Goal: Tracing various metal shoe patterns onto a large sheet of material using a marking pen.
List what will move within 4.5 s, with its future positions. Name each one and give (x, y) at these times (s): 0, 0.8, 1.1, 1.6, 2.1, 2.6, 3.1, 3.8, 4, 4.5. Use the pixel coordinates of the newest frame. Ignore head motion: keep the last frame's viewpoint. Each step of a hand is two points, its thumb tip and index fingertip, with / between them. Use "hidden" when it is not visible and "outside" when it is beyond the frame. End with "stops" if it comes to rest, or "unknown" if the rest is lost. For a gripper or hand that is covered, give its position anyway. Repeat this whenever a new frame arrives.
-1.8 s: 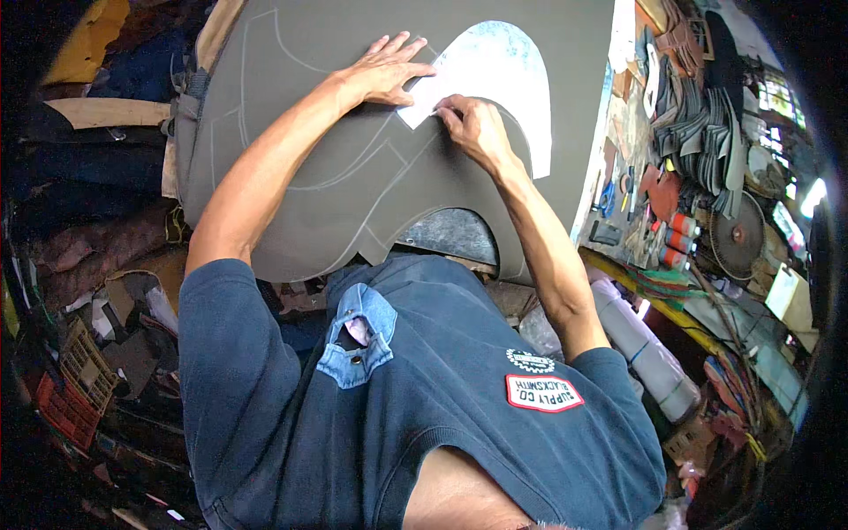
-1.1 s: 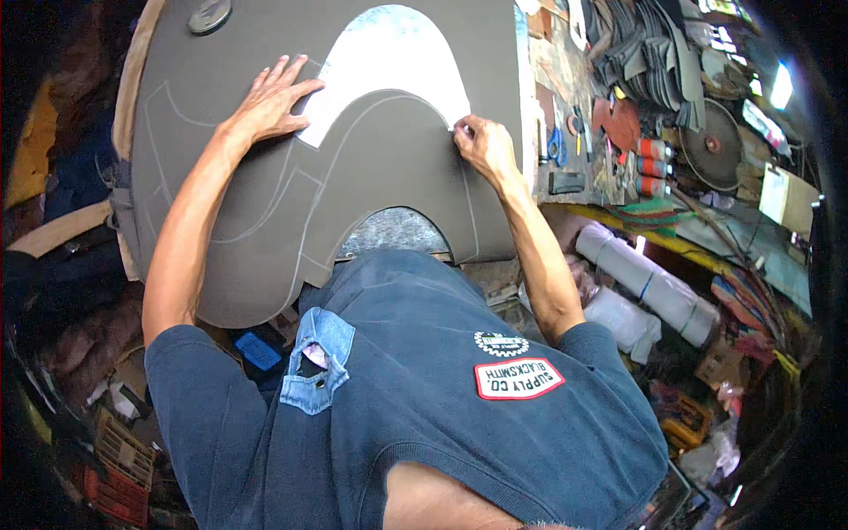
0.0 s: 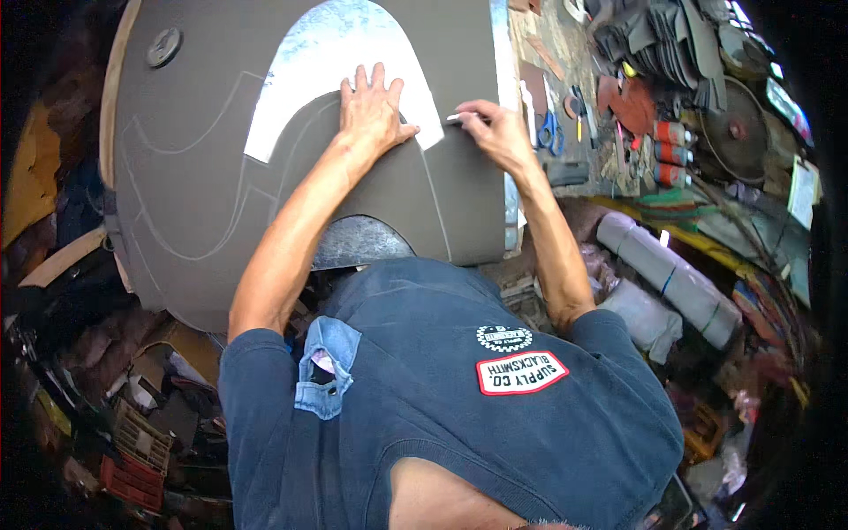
U-shaped metal shoe pattern: (342, 42) (342, 42) (342, 42) (342, 42) (342, 42) (335, 49) (323, 47) (260, 22) stops
white marking pen: (454, 118) (276, 67) (314, 10) (402, 26) (461, 156) (479, 186) hidden hidden hidden hidden
large dark grey sheet: (285, 159) (285, 159) (285, 159) (285, 159) (285, 159) (285, 159) (285, 159) (291, 101) (274, 111) (275, 122)
left hand: (411, 127)/(395, 80) (417, 119)/(382, 62) (414, 117)/(384, 64) (409, 116)/(380, 63) (402, 112)/(373, 61) (267, 149)/(241, 137) (269, 118)/(269, 119) (310, 10)/outside (209, 81)/(207, 63) (168, 289)/(164, 286)
right hand: (467, 113)/(463, 108) (281, 54)/(275, 54) (324, 1)/(315, 2) (408, 22)/(407, 21) (473, 156)/(467, 151) (486, 157)/(475, 160) (461, 168)/(453, 162) (468, 170)/(461, 163) (467, 172)/(461, 165) (458, 165)/(452, 157)

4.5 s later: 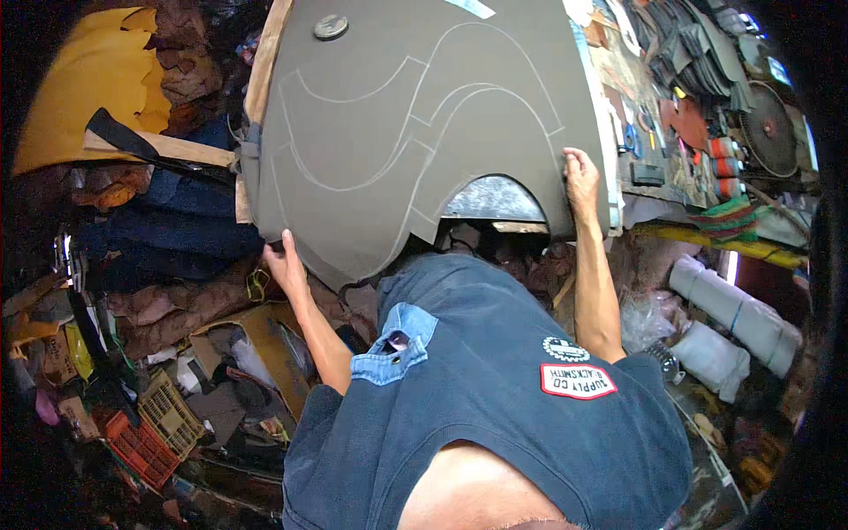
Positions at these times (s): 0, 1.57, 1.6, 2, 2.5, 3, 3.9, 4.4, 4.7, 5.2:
large dark grey sheet: (417, 113) (433, 61) (434, 63) (450, 98) (443, 143) (436, 120) (430, 110) (430, 110) (430, 110) (436, 133)
round metal weight: (330, 26) (330, 26) (330, 26) (330, 26) (330, 26) (330, 26) (348, 25) outside stops
left hand: (283, 232)/(275, 235) (291, 223)/(299, 215) (291, 224)/(299, 215) (296, 276)/(306, 264) (319, 322)/(328, 313) (318, 240)/(309, 233) (364, 36)/(343, 10) (371, 21)/(350, 1) (360, 170)/(350, 144) (329, 245)/(312, 230)
right hand: (569, 156)/(563, 151) (597, 219)/(593, 223) (598, 220)/(594, 225) (597, 266)/(596, 269) (592, 311)/(590, 316) (587, 226)/(586, 217) (581, 192)/(586, 184) (579, 194)/(584, 186) (578, 191)/(584, 181) (569, 179)/(581, 165)

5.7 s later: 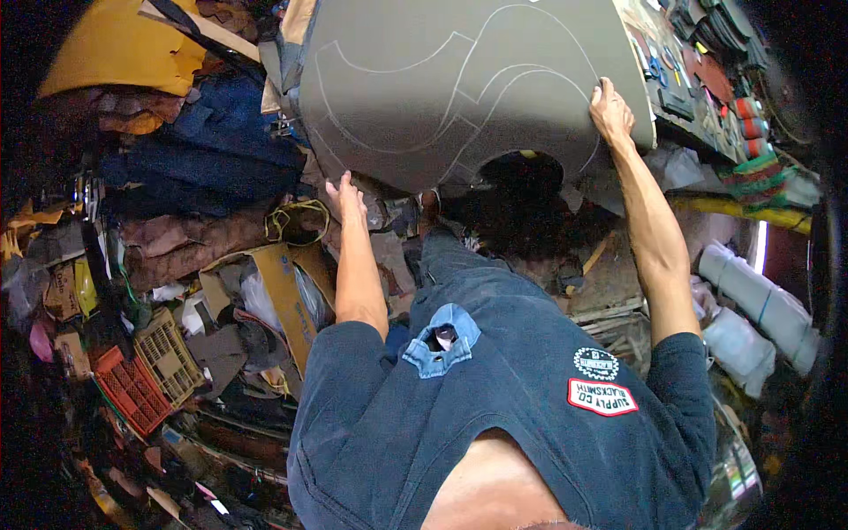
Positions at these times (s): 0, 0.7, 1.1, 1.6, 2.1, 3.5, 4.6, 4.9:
large dark grey sheet: (464, 66) (465, 63) (462, 73) (464, 69) (470, 39) stops
left hand: (348, 169)/(336, 176) (328, 185)/(331, 183) (341, 188)/(352, 183) (355, 217)/(352, 208) (378, 224)/(378, 220) (111, 60)/(315, 223) (398, 66)/(380, 44) (396, 51)/(377, 30)
right hand: (597, 87)/(603, 79) (594, 90)/(601, 84) (505, 184)/(509, 183) (521, 274)/(525, 275) (526, 291)/(525, 292) (570, 76)/(578, 93) (576, 81)/(582, 100) (574, 81)/(579, 99)

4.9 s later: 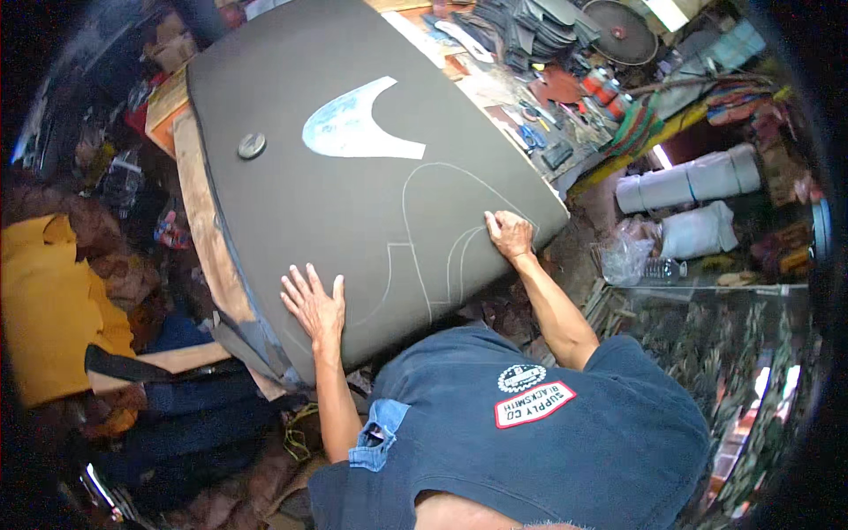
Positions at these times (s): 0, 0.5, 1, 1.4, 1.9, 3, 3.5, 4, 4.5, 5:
U-shaped metal shoe pattern: (339, 126) (339, 126) (342, 132) (354, 130) (326, 155) (365, 269) stops
large dark grey sheet: (364, 192) (364, 192) (364, 192) (364, 192) (371, 227) (369, 197) (368, 190) (369, 192) (367, 201) (368, 201)
left hand: (341, 282)/(309, 268) (329, 247)/(300, 235) (318, 263)/(290, 255) (298, 309)/(269, 307) (286, 316)/(270, 308) (268, 268)/(261, 271) (287, 265)/(275, 254) (277, 290)/(273, 290) (293, 313)/(288, 301) (297, 309)/(289, 301)
right hand: (488, 214)/(498, 224) (488, 204)/(492, 206) (403, 159)/(416, 143) (431, 144)/(428, 143) (433, 68)/(426, 68) (400, 239)/(399, 230) (400, 238)/(399, 229) (402, 242)/(401, 236) stops

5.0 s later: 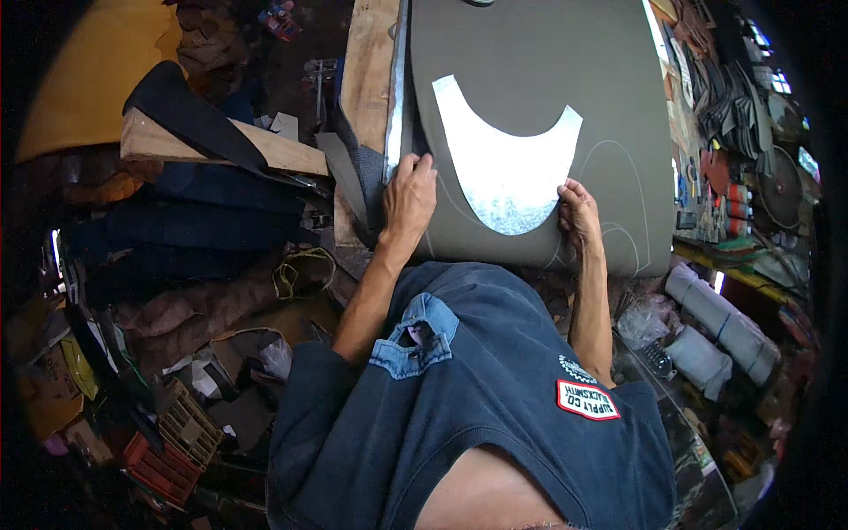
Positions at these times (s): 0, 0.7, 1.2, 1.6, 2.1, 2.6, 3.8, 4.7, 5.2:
U-shaped metal shoe pattern: (510, 183) (563, 87) (602, 53) stops
large dark grey sheet: (530, 119) (540, 130) (566, 111) (539, 146) (532, 155) (534, 122) (557, 109) (577, 119) (549, 136)
left hand: (432, 172)/(426, 158) (404, 181)/(381, 174) (398, 156)/(390, 153) (395, 77)/(390, 87) (401, 75)/(382, 81) (399, 43)/(365, 57) (395, 52)/(372, 67) (393, 173)/(391, 185) (396, 213)/(385, 220)
right hand: (561, 186)/(559, 183) (620, 109)/(619, 100) (652, 112)/(651, 111) (654, 132)/(657, 135) (668, 133)/(670, 131) (656, 119)/(661, 121) (659, 154)/(663, 155) (677, 235)/(679, 233) (662, 266)/(663, 261)

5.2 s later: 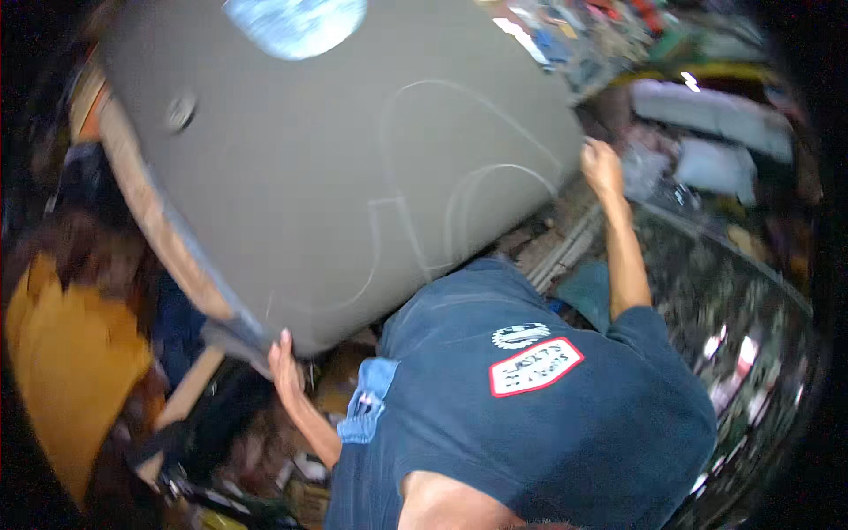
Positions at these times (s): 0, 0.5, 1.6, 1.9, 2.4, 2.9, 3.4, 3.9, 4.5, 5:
large dark grey sheet: (338, 152) (348, 169) (319, 98) (319, 98) (319, 98) (319, 98) (325, 152) (327, 142) (324, 142) (335, 145)
left hand: (283, 331)/(289, 331) (301, 338)/(308, 355) (277, 165)/(247, 156) unknown
right hand: (587, 147)/(587, 137) (605, 145)/(609, 142) (439, 139)/(424, 116) (473, 117)/(467, 89) (470, 117)/(466, 92) (483, 97)/(471, 77) (366, 207)/(355, 189) stops

